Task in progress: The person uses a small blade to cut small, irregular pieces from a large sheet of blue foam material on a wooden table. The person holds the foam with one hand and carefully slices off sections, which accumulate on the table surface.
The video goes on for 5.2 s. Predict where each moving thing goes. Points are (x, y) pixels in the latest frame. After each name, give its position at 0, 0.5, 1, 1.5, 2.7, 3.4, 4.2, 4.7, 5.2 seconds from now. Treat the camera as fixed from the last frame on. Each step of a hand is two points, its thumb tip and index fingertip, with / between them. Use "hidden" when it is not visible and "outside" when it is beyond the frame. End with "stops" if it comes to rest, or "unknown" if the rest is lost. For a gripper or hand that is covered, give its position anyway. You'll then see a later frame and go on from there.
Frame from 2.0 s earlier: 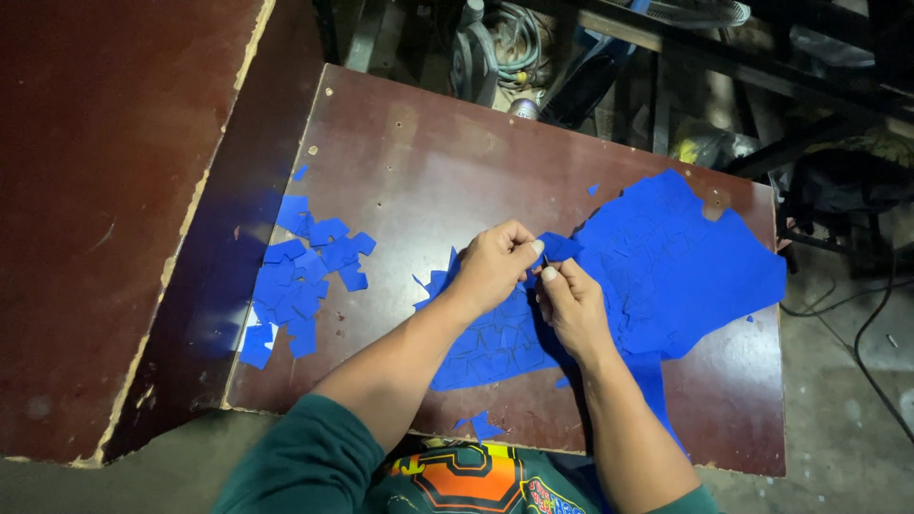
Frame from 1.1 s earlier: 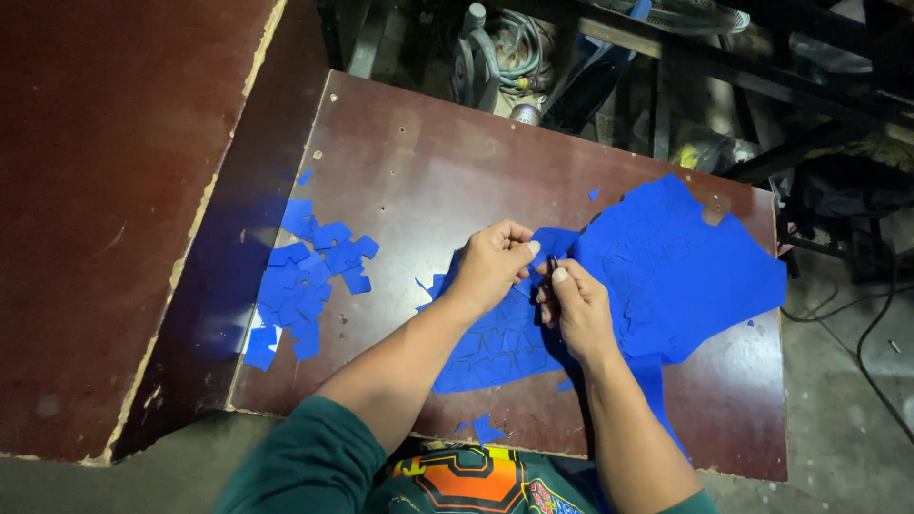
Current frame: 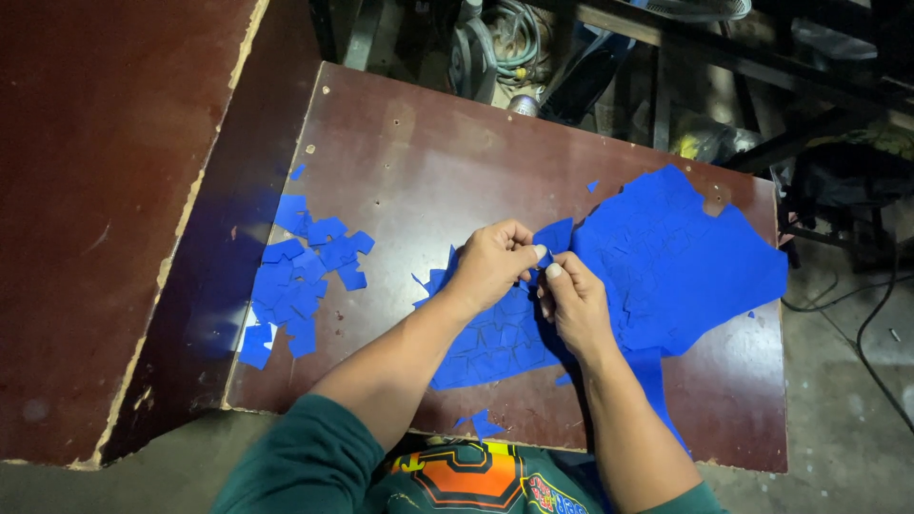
small red-handled cutting blade: (548, 273) (550, 270) (559, 268) (558, 270) (548, 271) (548, 269) (579, 277) (579, 273) (549, 277)
left hand: (535, 255)/(538, 253) (535, 256)/(537, 254) (544, 256)/(544, 252) (526, 238)/(525, 235) (536, 247)/(536, 248) (537, 253)/(534, 254) (534, 261)/(548, 256) (538, 258)/(540, 251) (525, 236)/(528, 233)
right hand: (554, 266)/(539, 275) (552, 264)/(540, 275) (543, 272)/(549, 268) (563, 268)/(555, 255) (553, 264)/(538, 269) (553, 262)/(538, 269) (594, 254)/(572, 242) (593, 255)/(571, 239) (556, 271)/(540, 268)

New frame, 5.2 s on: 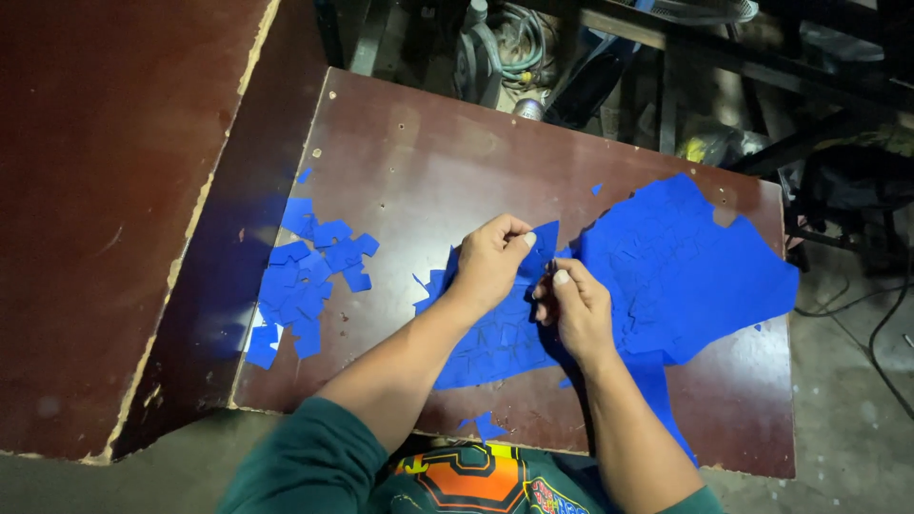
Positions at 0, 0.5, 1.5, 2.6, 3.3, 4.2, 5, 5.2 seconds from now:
right hand: (560, 274)/(544, 270) (557, 273)/(535, 273) (555, 268)/(537, 275) (564, 277)/(541, 270) (552, 271)/(535, 300) (556, 271)/(540, 284) stops

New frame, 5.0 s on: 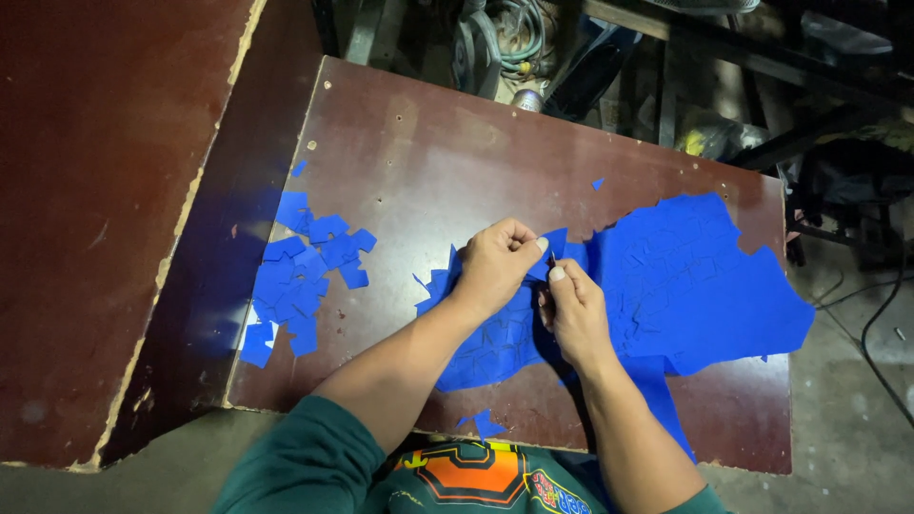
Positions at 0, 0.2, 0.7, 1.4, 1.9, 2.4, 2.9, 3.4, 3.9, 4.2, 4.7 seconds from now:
small red-handled cutting blade: (551, 274) (550, 273) (553, 271) (556, 270) (577, 270) (591, 265) (551, 275) (555, 271) (557, 270) (562, 266) (562, 261)
small blue foam piece: hidden hidden hidden hidden hidden hidden (539, 244) (543, 248) (548, 254) (552, 254) (365, 208)
left hand: (536, 246)/(535, 248) (535, 247)/(536, 249) (538, 251)/(540, 253) (538, 257)/(543, 256) (540, 270)/(553, 264) (544, 267)/(546, 263) (535, 239)/(539, 233) (539, 244)/(543, 241) (541, 251)/(544, 246) (542, 255)/(546, 251) (367, 214)/(364, 205)
right hand: (556, 271)/(539, 281) (556, 269)/(538, 281) (558, 269)/(540, 278) (561, 266)/(541, 274) (586, 256)/(556, 256) (574, 263)/(573, 260) (557, 268)/(531, 263) (559, 264)/(537, 268) (561, 261)/(539, 279) (563, 258)/(544, 275) (558, 265)/(544, 255)

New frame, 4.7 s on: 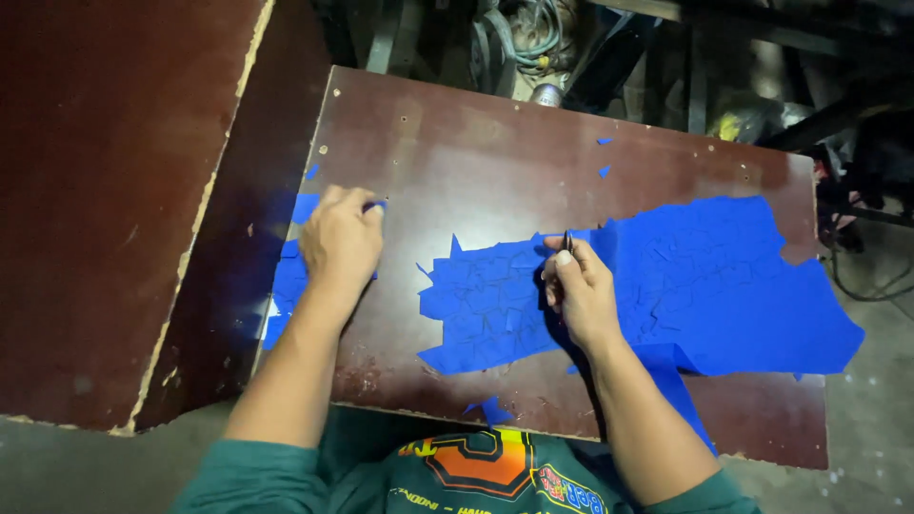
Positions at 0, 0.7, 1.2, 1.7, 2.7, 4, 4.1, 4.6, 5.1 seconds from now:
large blue foam sheet: (640, 290) (642, 283) (648, 239) (656, 228) (643, 218) (637, 243) (634, 243) (632, 246) (628, 239)
small red-handled cutting blade: (567, 250) (619, 225) (655, 208) (655, 209) (655, 211) hidden hidden (600, 349) (602, 335)
small blue foam piece: (374, 206) (344, 200) stops
left hand: (376, 210)/(374, 202) (463, 258)/(475, 249) (480, 252)/(491, 222) (510, 289)/(502, 261) (500, 291)/(491, 274) (560, 308)/(551, 299) (568, 296)/(558, 293) (588, 294)/(579, 291) (583, 288)/(576, 284)
right hand: (563, 254)/(549, 245) (596, 259)/(598, 261) (598, 228)/(599, 225) (604, 232)/(600, 217) (596, 213)/(597, 195) (628, 285)/(600, 282) (609, 313)/(584, 304) (603, 336)/(583, 325) (607, 323)/(585, 326)

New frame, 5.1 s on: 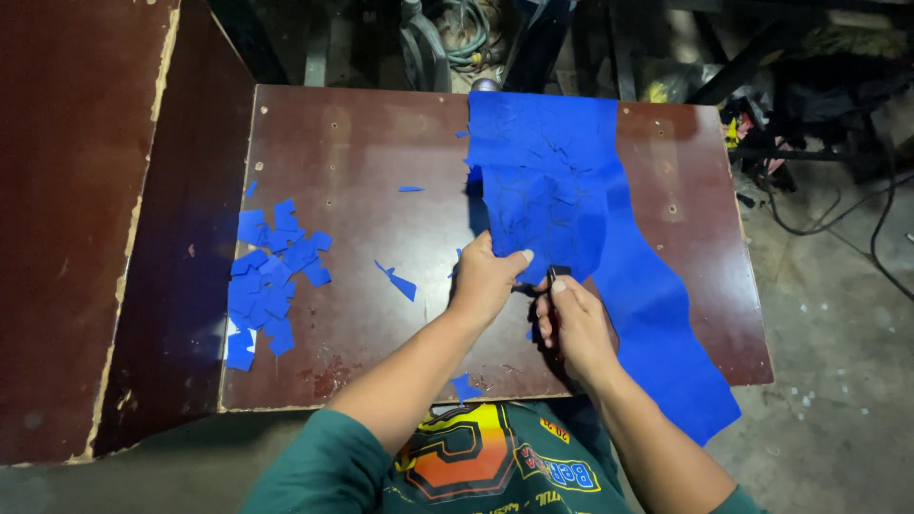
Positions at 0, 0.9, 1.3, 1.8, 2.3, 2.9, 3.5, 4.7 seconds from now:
small red-handled cutting blade: (553, 296) (551, 291) (552, 290) (553, 288) (555, 286) (554, 285) (553, 282) (509, 298)
left hand: (526, 254)/(520, 252) (528, 257)/(522, 254) (529, 257)/(522, 255) (531, 257)/(524, 255) (533, 261)/(526, 259) (534, 266)/(528, 261) (535, 266)/(529, 263) (490, 287)/(492, 276)
right hand: (555, 283)/(536, 290) (551, 281)/(534, 298) (553, 285)/(537, 295) (552, 280)/(535, 300) (554, 282)/(540, 298) (554, 282)/(542, 296) (555, 280)/(540, 288) (507, 295)/(501, 327)

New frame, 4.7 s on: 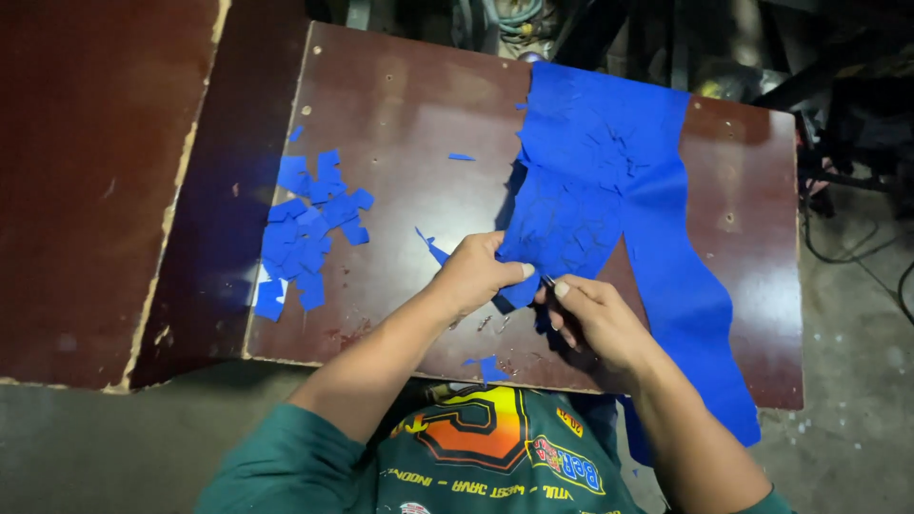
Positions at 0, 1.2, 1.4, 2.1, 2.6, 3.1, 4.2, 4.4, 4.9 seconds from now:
small red-handled cutting blade: (553, 287) (547, 274) (544, 274) (542, 269) (543, 270) (540, 266) (537, 265) (543, 271) (554, 252)
left hand: (531, 272)/(533, 261) (529, 251)/(527, 246) (529, 252)/(527, 249) (522, 265)/(526, 253) (525, 265)/(524, 250) (520, 268)/(520, 257) (521, 273)/(522, 261) (521, 275)/(519, 261) (526, 265)/(524, 257)
right hand: (551, 283)/(539, 315) (549, 274)/(536, 292) (549, 274)/(535, 292) (546, 270)/(536, 289) (545, 269)/(537, 286) (544, 266)/(535, 283) (541, 268)/(533, 286) (545, 273)/(538, 293) (558, 254)/(542, 254)

